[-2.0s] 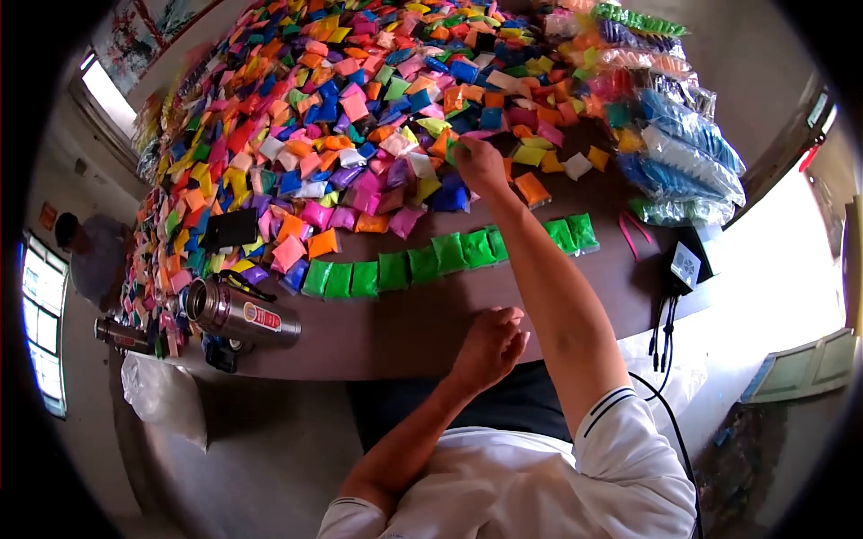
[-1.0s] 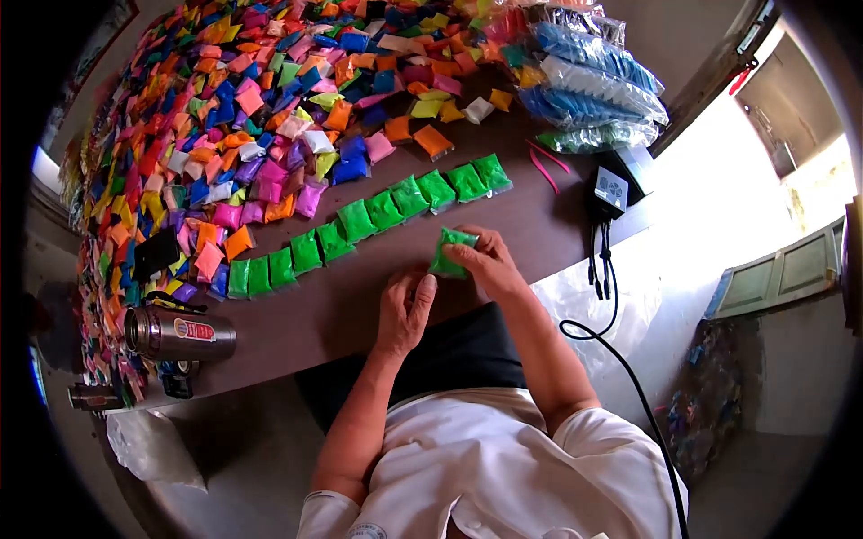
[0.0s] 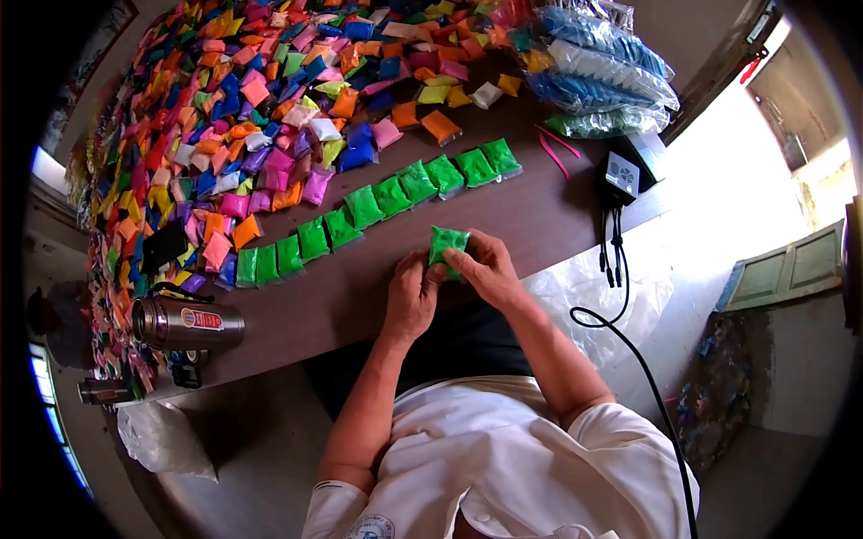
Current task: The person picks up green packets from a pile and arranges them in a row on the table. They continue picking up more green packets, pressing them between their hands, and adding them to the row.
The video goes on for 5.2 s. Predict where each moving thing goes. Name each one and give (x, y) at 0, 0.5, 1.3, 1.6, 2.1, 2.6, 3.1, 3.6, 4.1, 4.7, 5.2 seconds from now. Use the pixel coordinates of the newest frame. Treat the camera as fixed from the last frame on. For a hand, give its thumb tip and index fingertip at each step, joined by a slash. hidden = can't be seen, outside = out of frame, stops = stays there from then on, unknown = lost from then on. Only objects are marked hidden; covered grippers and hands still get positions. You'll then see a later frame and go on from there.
green packet: (448, 249) (447, 252) (454, 254) (454, 255) (461, 257) (452, 254) (453, 251) (464, 258) (438, 258) (454, 253) (458, 251)
left hand: (442, 265)/(439, 264) (442, 266)/(438, 259) (453, 272)/(443, 261) (454, 271)/(445, 264) (461, 278)/(453, 266) (447, 271)/(443, 267) (448, 270)/(443, 268) (452, 275)/(444, 274) (463, 289)/(452, 282) (458, 279)/(448, 267) (464, 279)/(454, 268)
right hand: (447, 252)/(448, 254) (451, 247)/(449, 255) (456, 246)/(452, 255) (448, 248)/(445, 246) (450, 252)/(447, 251) (448, 244)/(446, 255) (451, 258)/(449, 254) (472, 252)/(459, 244) (447, 250)/(447, 247) (457, 250)/(457, 243) (457, 261)/(455, 260)

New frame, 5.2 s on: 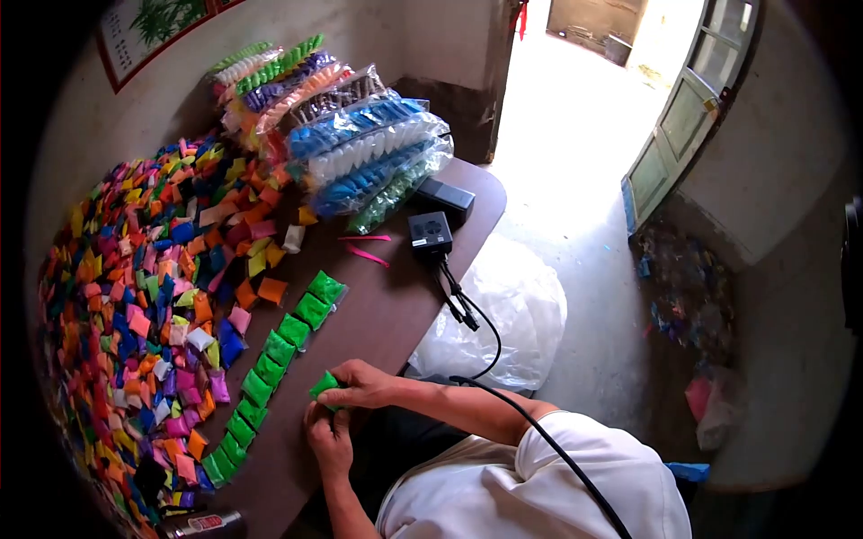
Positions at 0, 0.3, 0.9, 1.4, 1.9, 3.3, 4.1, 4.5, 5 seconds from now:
left hand: (343, 408)/(336, 402) (336, 409)/(333, 409) (343, 408)/(337, 405) (341, 406)/(334, 402) (334, 409)/(334, 412) (333, 410)/(332, 408) (337, 413)/(335, 411) (340, 419)/(336, 420) (338, 413)/(335, 409)
right hand: (324, 402)/(329, 398) (330, 396)/(328, 395) (326, 393)/(330, 394) (329, 388)/(337, 392) (324, 399)/(330, 399) (324, 393)/(325, 392) (336, 374)/(340, 374) (327, 391)/(333, 392) (334, 382)/(336, 384)

